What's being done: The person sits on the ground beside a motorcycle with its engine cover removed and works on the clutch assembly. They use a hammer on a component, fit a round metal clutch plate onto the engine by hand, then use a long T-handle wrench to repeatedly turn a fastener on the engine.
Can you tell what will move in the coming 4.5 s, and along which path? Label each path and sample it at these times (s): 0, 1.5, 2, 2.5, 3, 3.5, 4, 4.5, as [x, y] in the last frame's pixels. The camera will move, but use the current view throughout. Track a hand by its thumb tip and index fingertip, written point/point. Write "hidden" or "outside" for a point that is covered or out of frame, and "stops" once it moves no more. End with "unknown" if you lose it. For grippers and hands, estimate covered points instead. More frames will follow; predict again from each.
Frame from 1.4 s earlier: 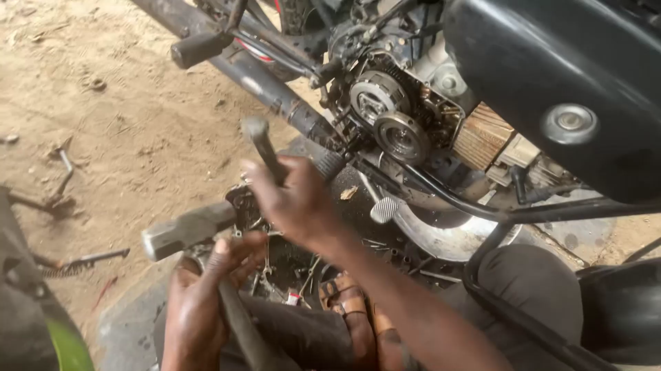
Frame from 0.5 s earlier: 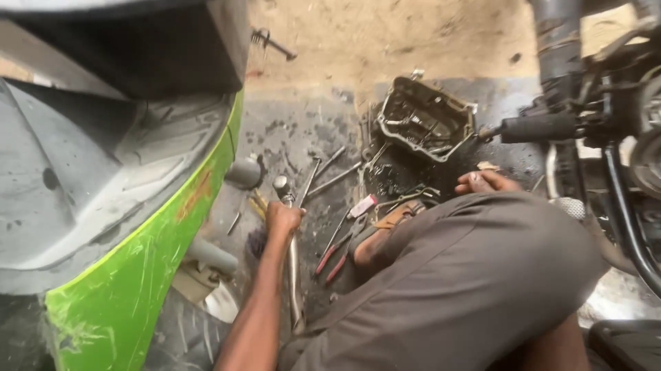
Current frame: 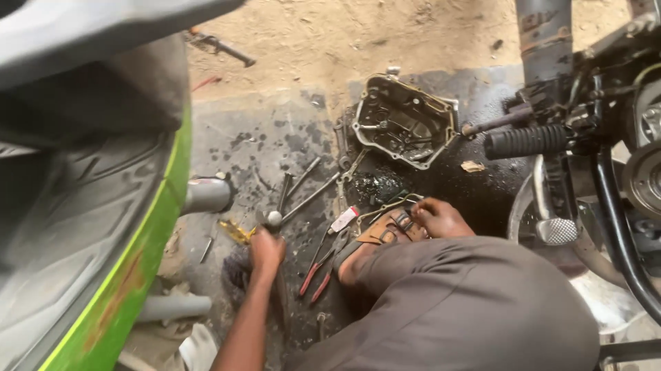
steel-headed hammer: [275, 229] [302, 235] stops
round metal clutch plate: hidden hidden [422, 137] [600, 201] outside outside outside outside
left hand: [282, 234]/[268, 234] [410, 172]/[405, 167] [408, 126]/[410, 126] [610, 188]/[602, 195] outside [652, 272]/outside [641, 264]/outside outside
right hand: [418, 212]/[414, 213] [451, 190]/[447, 186] [494, 220]/[479, 227] outside/[548, 359] outside outside outside/[509, 351] [638, 305]/outside

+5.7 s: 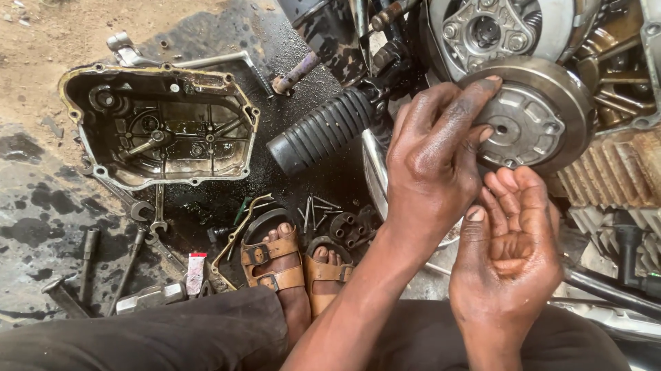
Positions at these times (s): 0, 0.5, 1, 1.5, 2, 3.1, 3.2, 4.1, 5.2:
round metal clutch plate: [510, 127] [508, 131] [491, 134] [489, 144] [486, 152] [499, 137] [498, 136] [502, 135] [496, 132]
left hand: [481, 129]/[488, 92] [477, 121]/[477, 92] [466, 130]/[453, 99] [458, 146]/[457, 108] [485, 186]/[462, 105] [544, 168]/[450, 115] [539, 168]/[452, 113] [514, 176]/[460, 99] [504, 178]/[453, 97]
right hand: [475, 213]/[524, 169] [460, 224]/[519, 170] [454, 222]/[513, 170] [496, 194]/[509, 167] [507, 187]/[530, 171] [525, 210]/[571, 179] [526, 208]/[569, 180] [525, 213]/[568, 180] [519, 209]/[563, 176]

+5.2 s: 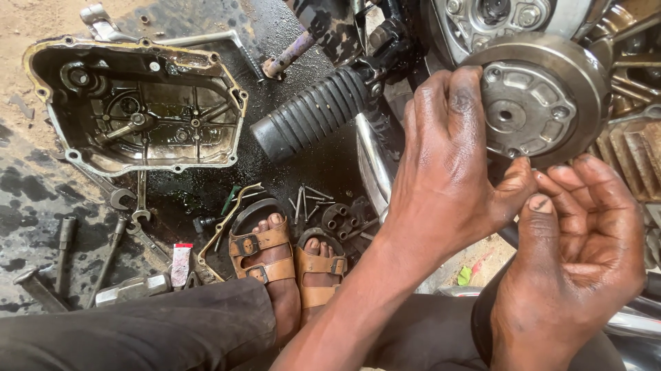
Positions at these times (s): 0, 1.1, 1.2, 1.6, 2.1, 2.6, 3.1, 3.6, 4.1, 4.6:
round metal clutch plate: [514, 111] [498, 118] [496, 119] [503, 110] [497, 115] [501, 116] [508, 108] [516, 109] stops
left hand: [518, 164]/[467, 69] [491, 118]/[448, 81] [476, 109]/[451, 60] [463, 120]/[464, 99] [542, 164]/[457, 80] [576, 135]/[455, 98] [543, 132]/[454, 90] [536, 150]/[469, 82] [532, 152]/[476, 80] [530, 150]/[480, 79]
right hand: [534, 200]/[587, 163] [523, 195]/[573, 157] [524, 194]/[579, 157] [522, 197]/[583, 155] [527, 200]/[579, 159] [522, 194]/[577, 167] [504, 203]/[564, 168] [500, 202]/[554, 154] [490, 200]/[543, 154] [487, 203]/[541, 159]

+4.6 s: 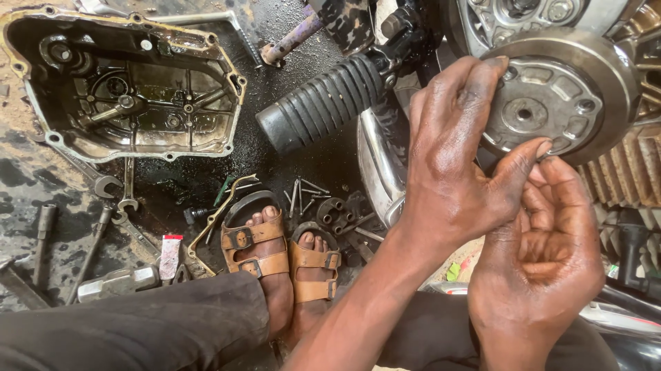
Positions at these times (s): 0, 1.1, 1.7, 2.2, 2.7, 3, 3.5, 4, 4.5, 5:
round metal clutch plate: [533, 108] [533, 107] [526, 102] [532, 98] [534, 98] [518, 113] [527, 114] [522, 119] [528, 102] [533, 102]
left hand: [543, 149]/[498, 74] [544, 148]/[501, 69] [566, 148]/[479, 55] [596, 126]/[503, 66] [509, 108]/[483, 76] [502, 134]/[460, 78] [541, 159]/[495, 68] [564, 168]/[474, 78] [588, 143]/[471, 85] [576, 155]/[487, 86]
right hand: [498, 202]/[554, 158] [489, 203]/[545, 157] [487, 213]/[532, 167] [464, 225]/[541, 148] [486, 207]/[552, 152] [504, 208]/[577, 162] [534, 211]/[593, 174] [555, 215]/[612, 179] [555, 216]/[613, 174] [551, 213]/[604, 175]

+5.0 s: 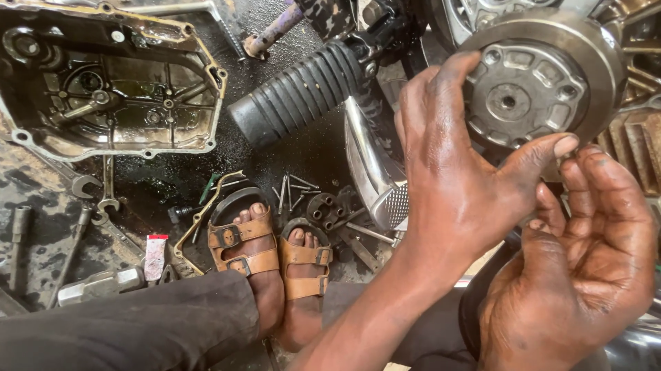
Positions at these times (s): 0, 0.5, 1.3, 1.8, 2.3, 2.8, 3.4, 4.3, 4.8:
left hand: [562, 152]/[470, 81] [560, 152]/[471, 72] [546, 154]/[469, 67] [537, 155]/[475, 75] [554, 146]/[483, 78] [531, 144]/[483, 69] [488, 124]/[487, 69] [489, 93]/[442, 115] [482, 70]/[414, 119]
right hand: [537, 212]/[590, 172] [522, 217]/[593, 164] [523, 198]/[569, 155] [528, 204]/[571, 133] [583, 112]/[612, 97] [560, 130]/[581, 123] [568, 118]/[585, 120] [561, 119]/[588, 114] [547, 119]/[590, 101]

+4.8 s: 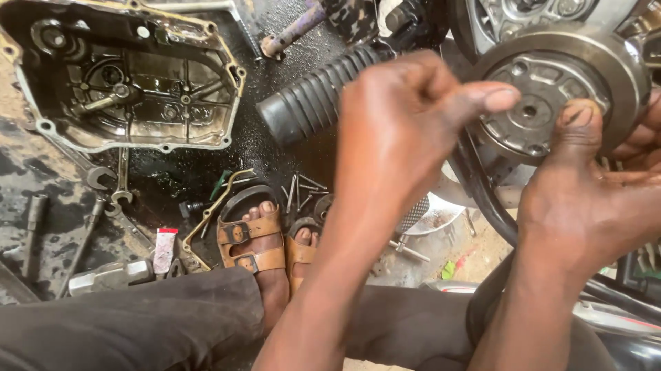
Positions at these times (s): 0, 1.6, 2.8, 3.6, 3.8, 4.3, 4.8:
round metal clutch plate: [536, 105] [526, 56] hidden hidden hidden hidden hidden
oily engine side cover: [126, 78] [126, 78] [126, 78] [150, 34] [154, 36] [166, 46] [157, 46]
left hand: [515, 78]/[445, 122] outside [71, 249]/[61, 246] [80, 250]/[70, 243] [79, 246]/[67, 239] [95, 242]/[81, 234] [94, 242]/[84, 235]
right hand: [570, 127]/[614, 111] [556, 80]/[584, 70] [191, 68]/[184, 63] [188, 63]/[185, 56] [187, 64]/[187, 62] [182, 65]/[185, 68] [163, 47]/[145, 50]

